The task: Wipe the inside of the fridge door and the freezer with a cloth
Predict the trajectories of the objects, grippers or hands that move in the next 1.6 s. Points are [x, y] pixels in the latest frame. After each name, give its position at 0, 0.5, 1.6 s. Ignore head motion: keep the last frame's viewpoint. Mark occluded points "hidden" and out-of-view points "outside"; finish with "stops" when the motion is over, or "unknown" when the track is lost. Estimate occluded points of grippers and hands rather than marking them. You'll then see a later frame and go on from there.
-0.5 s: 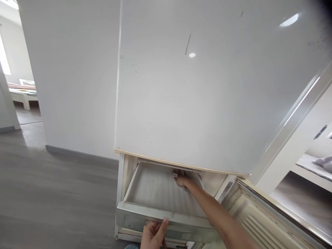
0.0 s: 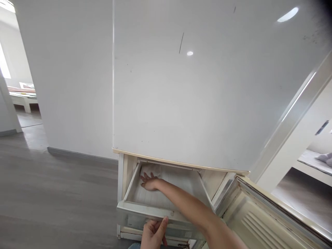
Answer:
light grey cloth: [150, 174] hidden [146, 189]

